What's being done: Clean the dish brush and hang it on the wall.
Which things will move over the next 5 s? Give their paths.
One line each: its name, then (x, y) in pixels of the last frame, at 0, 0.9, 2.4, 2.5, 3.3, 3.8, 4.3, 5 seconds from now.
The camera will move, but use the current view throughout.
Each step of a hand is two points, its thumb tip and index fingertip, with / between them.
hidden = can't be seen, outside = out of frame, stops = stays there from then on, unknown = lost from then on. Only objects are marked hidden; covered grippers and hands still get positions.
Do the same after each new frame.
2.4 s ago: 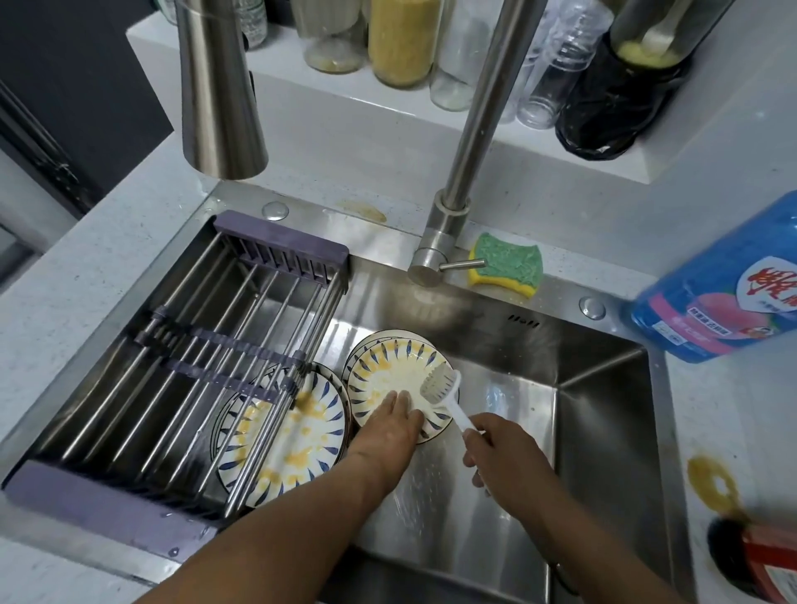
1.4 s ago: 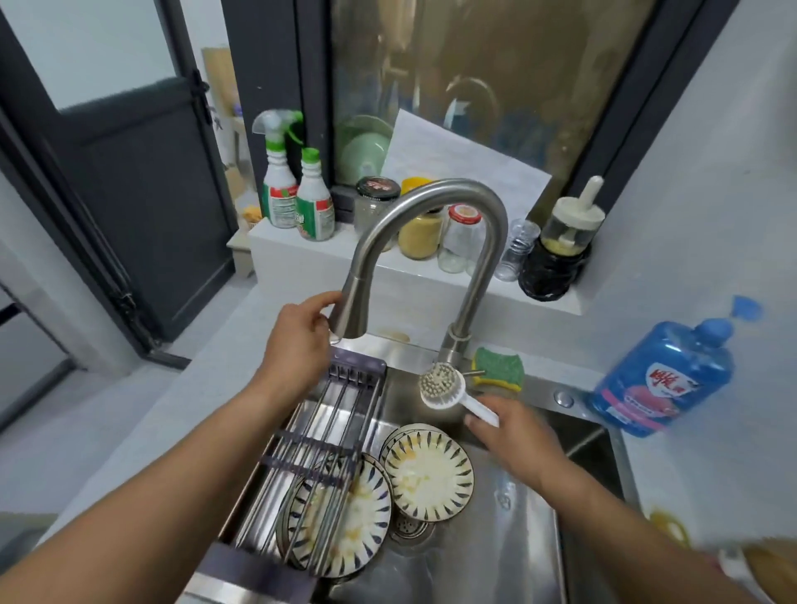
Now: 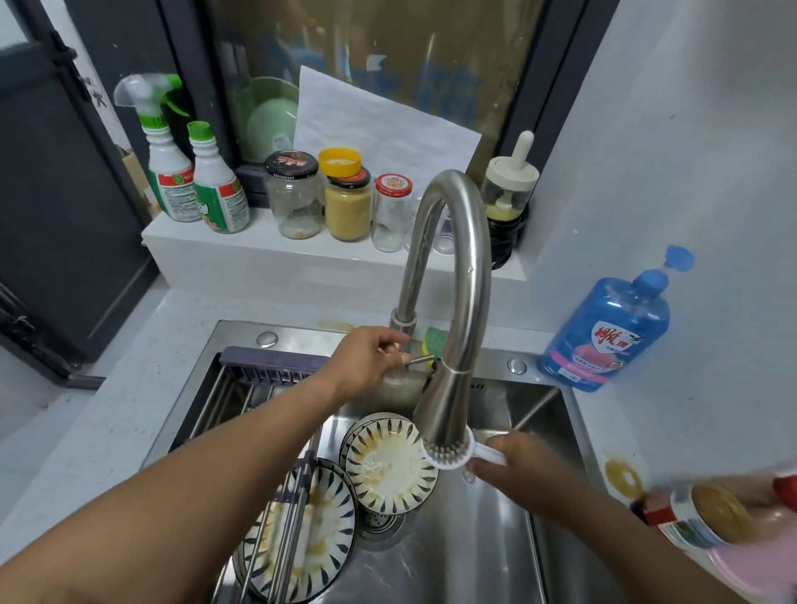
white dish brush with grey handle: (489, 455) (477, 464) (481, 474) (481, 473) (481, 480) (445, 494) (438, 490) (421, 481)
steel faucet lever: (420, 360) hidden (379, 356) stops
left hand: (409, 358)/(410, 343) (434, 356)/(433, 361) (371, 346)/(366, 352) (372, 348)/(367, 354) (435, 441)/(449, 455) (412, 430)/(427, 478) (440, 489)/(433, 465) (396, 427)/(388, 438)
right hand: (469, 460)/(492, 476) (458, 474)/(493, 483) (454, 482)/(484, 494) (452, 480)/(482, 494) (457, 481)/(490, 496) (419, 498)/(432, 499) (420, 496)/(418, 474) (420, 485)/(420, 464)

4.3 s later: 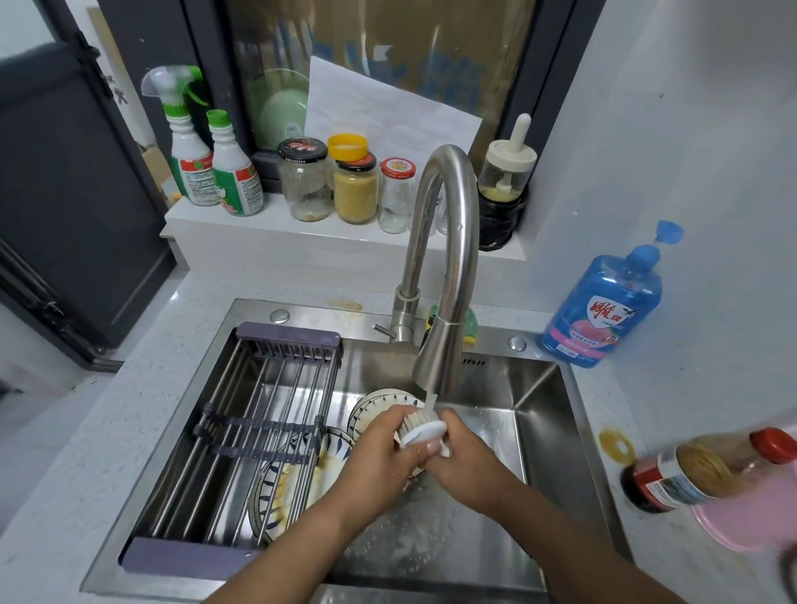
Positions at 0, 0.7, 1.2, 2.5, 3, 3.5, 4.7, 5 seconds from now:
white dish brush with grey handle: (436, 443) (421, 436) (432, 425) (466, 443) (456, 430) (443, 442) (471, 423) (482, 451)
left hand: (438, 440)/(431, 421) (397, 384)/(390, 395) (388, 372)/(393, 363) (483, 406)/(457, 373) (435, 349)/(403, 343) (370, 414)/(389, 437) (418, 454)/(415, 431) (429, 430)/(426, 425)
right hand: (420, 450)/(418, 430) (421, 443)/(421, 425) (418, 430)/(420, 438) (449, 444)/(440, 437) (451, 457)/(466, 472) (468, 443)/(479, 434) (531, 391)/(532, 400) (510, 450)/(520, 478)

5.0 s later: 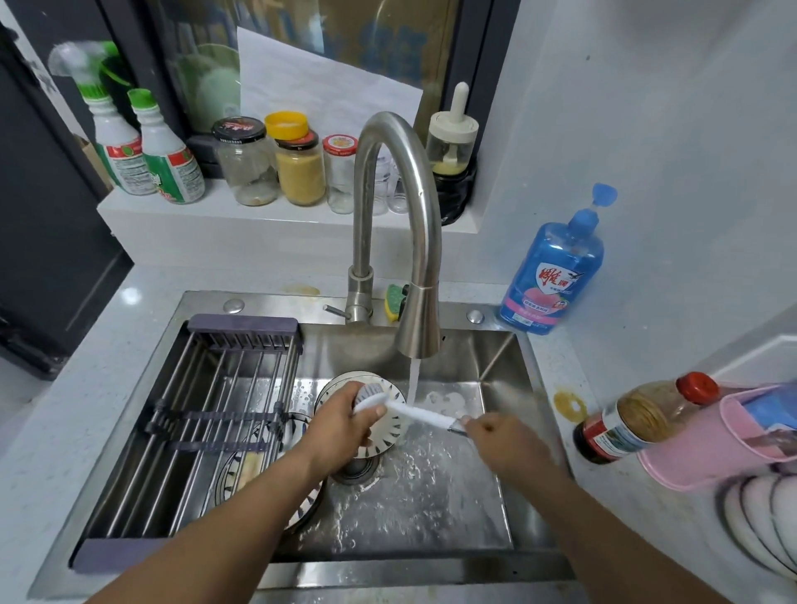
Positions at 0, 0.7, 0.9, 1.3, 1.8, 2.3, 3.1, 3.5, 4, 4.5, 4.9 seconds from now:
white dish brush with grey handle: (438, 421) (439, 431) (410, 405) (429, 441) (435, 421) (401, 419) (455, 463) (453, 461) (456, 436) (444, 450) (444, 481)
left hand: (384, 405)/(381, 401) (384, 438)/(392, 392) (387, 391)/(384, 380) (411, 404)/(410, 396) (397, 367)/(408, 384) (370, 405)/(384, 423) (352, 416)/(363, 429) (393, 385)/(401, 398) (388, 387)/(401, 381) (357, 427)/(367, 419) (345, 439)/(360, 429)
right hand: (465, 418)/(476, 444) (424, 424)/(436, 443) (412, 403)/(414, 430) (416, 409)/(398, 400) (427, 417)/(419, 430) (409, 401)/(395, 394) (431, 431)/(422, 446) (440, 438)/(429, 433) (450, 437)/(438, 423) (463, 444)/(430, 425) (453, 471)/(424, 456)

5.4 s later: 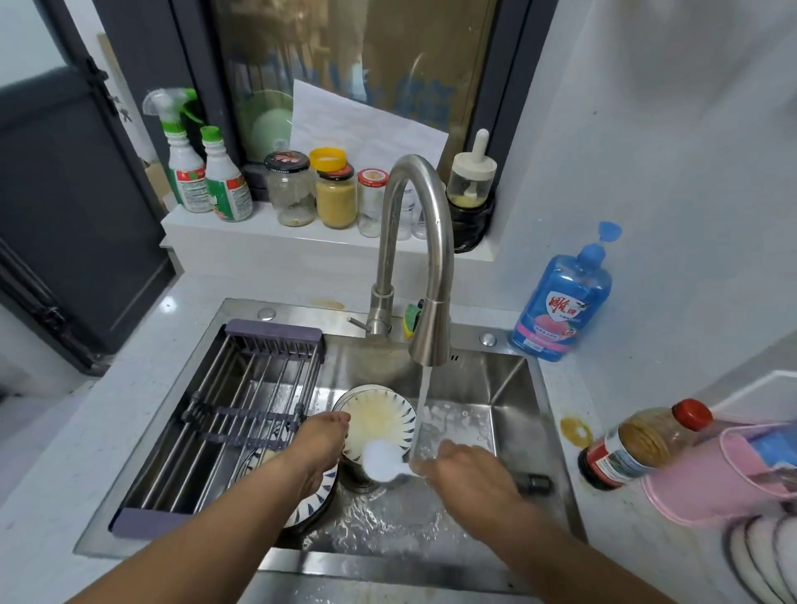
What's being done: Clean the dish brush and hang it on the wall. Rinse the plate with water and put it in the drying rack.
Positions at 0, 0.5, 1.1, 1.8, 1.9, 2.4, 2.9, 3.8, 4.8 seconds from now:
white dish brush with grey handle: (426, 471) (427, 456) outside hidden hidden outside hidden hidden hidden
left hand: (339, 429)/(351, 422) (417, 466)/(414, 463) (683, 247)/(702, 270) outside outside outside outside (343, 441)/(352, 441) (377, 459)/(379, 456)
right hand: (430, 473)/(407, 453) (452, 459)/(441, 452) (755, 130)/outside outside outside outside outside (421, 462)/(413, 470) (427, 459)/(417, 454)

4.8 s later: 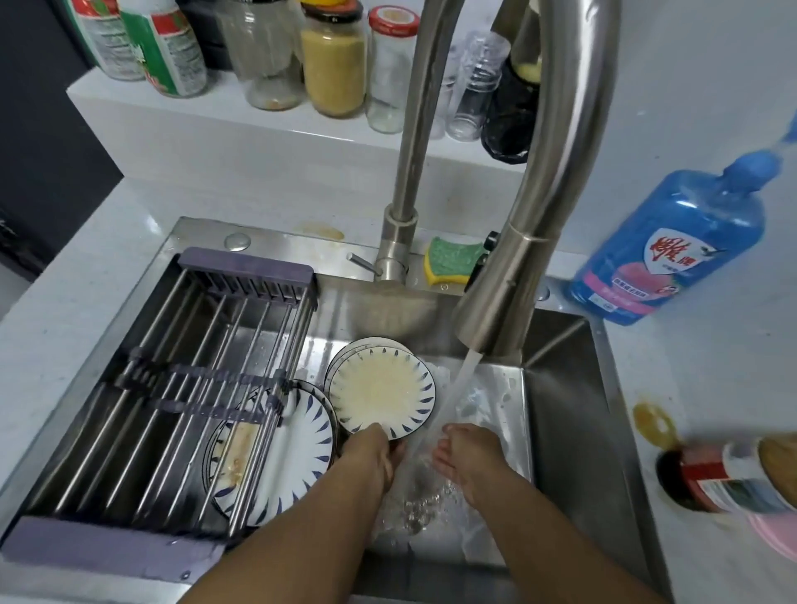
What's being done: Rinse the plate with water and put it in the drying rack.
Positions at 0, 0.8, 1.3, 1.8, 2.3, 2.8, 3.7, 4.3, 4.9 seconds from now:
small white plate with blue-striped rim: (382, 392) (432, 430) (436, 451) (455, 433) (436, 436) (442, 447) (431, 442) (411, 412) (442, 425)
left hand: (385, 433)/(386, 426) (398, 482)/(398, 439) (383, 420)/(406, 418) (384, 390)/(420, 414) (382, 358)/(404, 406) (437, 474)/(423, 418) (394, 406)/(417, 403) (411, 404)/(419, 407) (418, 400)/(372, 385)
right hand: (449, 440)/(437, 434) (470, 456)/(459, 447) (467, 444)/(470, 410) (412, 509)/(393, 449) (478, 454)/(465, 444) (466, 369)/(467, 380) (490, 376)/(469, 405) (429, 402)/(439, 380) (458, 375)/(457, 388)

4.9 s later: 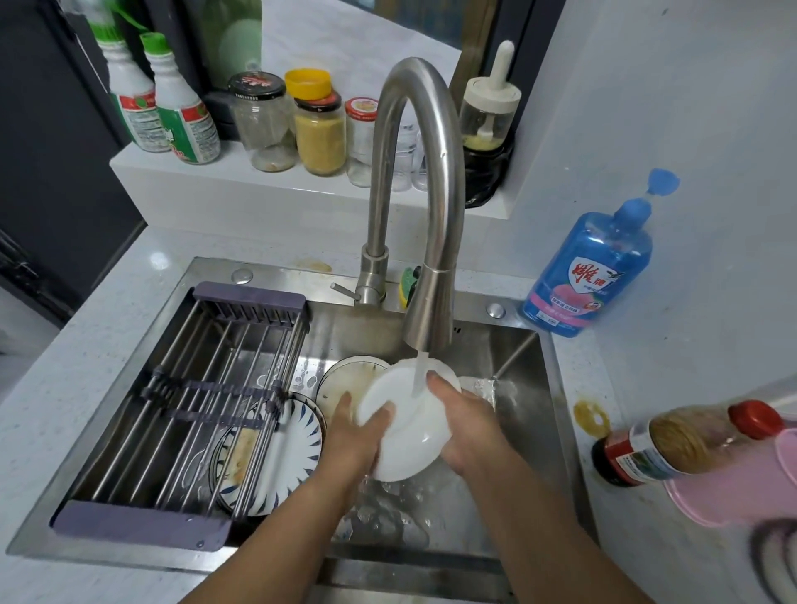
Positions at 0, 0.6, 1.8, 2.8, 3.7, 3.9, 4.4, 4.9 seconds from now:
small white plate with blue-striped rim: (408, 418) (412, 406) (405, 413) (400, 416) (400, 410) (392, 418) (379, 415) (230, 344)
left hand: (388, 398)/(354, 390) (357, 373)/(383, 397) (408, 437)/(392, 389) (351, 398)/(377, 406) (348, 377)/(365, 390) (364, 381)/(356, 386) (362, 422)/(362, 403) (216, 320)/(221, 290)
right hand: (421, 378)/(422, 389) (437, 355)/(437, 373) (425, 384)/(415, 398) (411, 432)/(419, 412) (414, 366)/(411, 373) (396, 383)/(410, 375) (414, 396)/(399, 405) (250, 377)/(207, 406)

